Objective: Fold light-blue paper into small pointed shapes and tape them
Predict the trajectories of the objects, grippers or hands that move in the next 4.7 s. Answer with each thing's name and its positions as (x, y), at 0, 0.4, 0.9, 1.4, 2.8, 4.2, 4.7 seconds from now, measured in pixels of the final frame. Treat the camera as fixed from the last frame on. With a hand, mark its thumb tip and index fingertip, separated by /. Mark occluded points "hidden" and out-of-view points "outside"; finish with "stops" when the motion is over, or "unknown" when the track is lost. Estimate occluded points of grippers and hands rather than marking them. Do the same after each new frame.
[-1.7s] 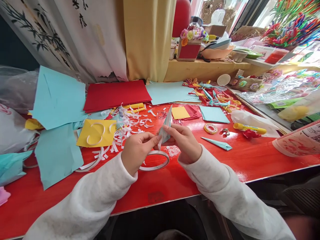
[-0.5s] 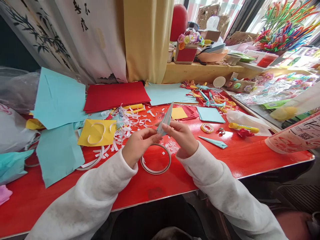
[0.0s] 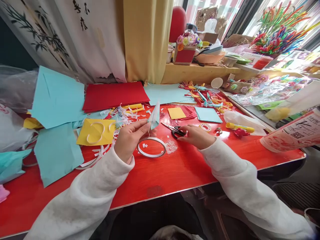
folded light-blue paper point: (155, 117) (155, 120) (162, 116) (169, 118) (160, 115) (163, 147) (161, 143)
thin white tape roll: (151, 147) (153, 149) (157, 149) (160, 152) (159, 148) (191, 139) (185, 138)
black-handled scissors: (174, 131) (174, 133) (192, 134) (189, 162) (172, 160) (210, 131) (221, 125)
left hand: (151, 125)/(154, 124) (153, 126)/(149, 113) (161, 134)/(160, 123) (161, 139)/(164, 125) (146, 131)/(159, 121) (165, 146)/(167, 146) (161, 140)/(164, 139)
right hand: (179, 138)/(179, 131) (178, 137)/(179, 128) (190, 144)/(183, 130) (196, 190)/(176, 157) (167, 163)/(169, 151) (204, 129)/(204, 125) (208, 126)/(207, 121)

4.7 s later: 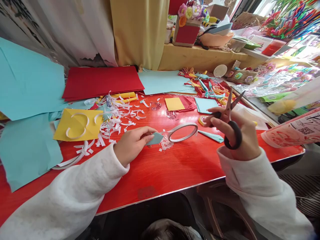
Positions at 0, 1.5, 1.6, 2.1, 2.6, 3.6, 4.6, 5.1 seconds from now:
folded light-blue paper point: (154, 139) (158, 145) (158, 145) (157, 145) (152, 141) (150, 138) (147, 137) (147, 136)
thin white tape roll: (183, 133) (175, 137) stops
black-handled scissors: (228, 119) (179, 155) (178, 156) (178, 156) (180, 154) (217, 140) (216, 153) (206, 152)
left hand: (155, 136)/(158, 134) (159, 140)/(159, 134) (159, 140)/(159, 135) (158, 140)/(158, 134) (153, 136)/(154, 133) (143, 137)/(148, 138) (131, 139)/(144, 141) (145, 139)/(148, 130)
right hand: (212, 120)/(210, 113) (171, 165)/(172, 166) (171, 166)/(173, 166) (170, 166)/(177, 167) (171, 162)/(176, 163) (201, 155)/(210, 128) (213, 157)/(218, 138) (209, 155)/(207, 143)

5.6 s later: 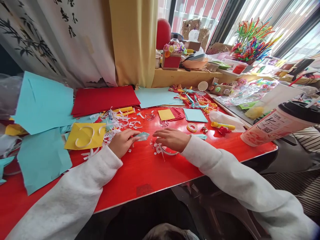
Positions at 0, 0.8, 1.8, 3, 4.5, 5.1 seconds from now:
thin white tape roll: (169, 148) (166, 131) (154, 136) (150, 136) (150, 134) hidden
right hand: (161, 143)/(156, 144) (161, 131)/(160, 131) (146, 134)/(147, 134) (145, 134)/(147, 134) (151, 131)/(152, 132) (148, 135)/(149, 136)

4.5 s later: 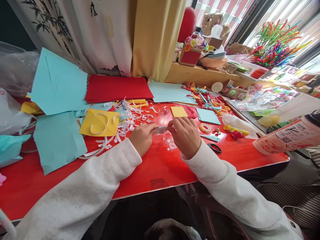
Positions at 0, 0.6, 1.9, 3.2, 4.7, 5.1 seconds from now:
folded light-blue paper point: (159, 130) (157, 132) (151, 119) (151, 119) (156, 128) (156, 128)
thin white tape roll: (166, 129) hidden (168, 134) (166, 132) (173, 136) (172, 135)
black-handled scissors: (214, 148) (214, 148) (206, 151) (173, 154) (176, 147) (175, 146)
left hand: (155, 129)/(160, 127) (162, 132)/(160, 132) (157, 121)/(158, 123) (158, 120)/(154, 120) (162, 127)/(159, 131) (161, 127)/(159, 131)
right hand: (170, 126)/(170, 127) (167, 130)/(165, 131) (208, 155)/(204, 149) (171, 165)/(157, 152) (166, 151)/(165, 151) (165, 151)/(167, 153)

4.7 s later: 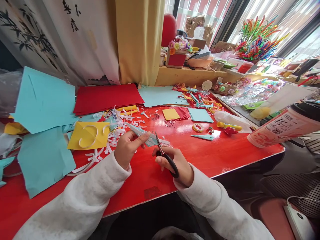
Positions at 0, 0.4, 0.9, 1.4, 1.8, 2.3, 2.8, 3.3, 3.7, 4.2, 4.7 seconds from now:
folded light-blue paper point: (144, 136) (144, 136) (147, 137) (142, 135) (144, 137) (142, 137) (127, 123) (139, 131) (146, 131) (148, 128) (151, 130)
thin white tape roll: (162, 142) (162, 141) (160, 139) (159, 137) (158, 137) (159, 137) (154, 131) stops
black-handled scissors: (162, 154) (162, 154) (166, 156) (168, 152) (169, 153) (168, 153) (175, 151) (167, 155) stops
left hand: (149, 134)/(147, 138) (148, 134)/(147, 138) (151, 135)/(150, 138) (146, 134)/(146, 133) (147, 135)/(147, 134) (146, 136)/(145, 133) (129, 122)/(129, 122) (143, 129)/(142, 129) (140, 130)/(128, 115) (147, 137)/(151, 132) (147, 138)/(152, 133)
right hand: (153, 159)/(155, 158) (153, 160)/(157, 160) (158, 164)/(161, 162) (159, 163)/(159, 144) (161, 166)/(156, 143) (162, 169)/(155, 139) (168, 159)/(171, 137) (154, 143)/(155, 141) (151, 137)/(152, 142) (151, 140)/(147, 141) (152, 141)/(148, 142)

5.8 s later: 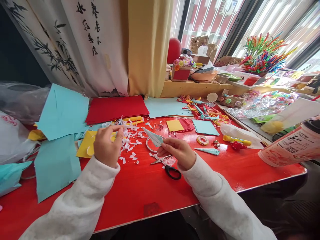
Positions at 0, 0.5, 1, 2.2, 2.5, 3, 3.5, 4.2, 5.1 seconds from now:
folded light-blue paper point: (154, 138) (152, 136) (153, 141) (147, 142) (148, 142) (149, 142) (147, 143) (154, 147) (155, 146)
white tape backing strip: hidden hidden hidden (123, 127) (99, 119) hidden hidden hidden hidden
left hand: (123, 131)/(123, 129) (144, 147)/(148, 142) (149, 151)/(153, 147) (140, 143)/(142, 142) (94, 122)/(92, 117) (143, 142)/(144, 146) (142, 142)/(144, 145) (149, 154)/(152, 150) (149, 154)/(152, 151)
right hand: (162, 144)/(160, 147) (160, 147)/(156, 148) (157, 151)/(153, 150) (156, 151)/(154, 153) (158, 151)/(155, 153) (157, 152)/(155, 152) (154, 155)/(151, 155) stops

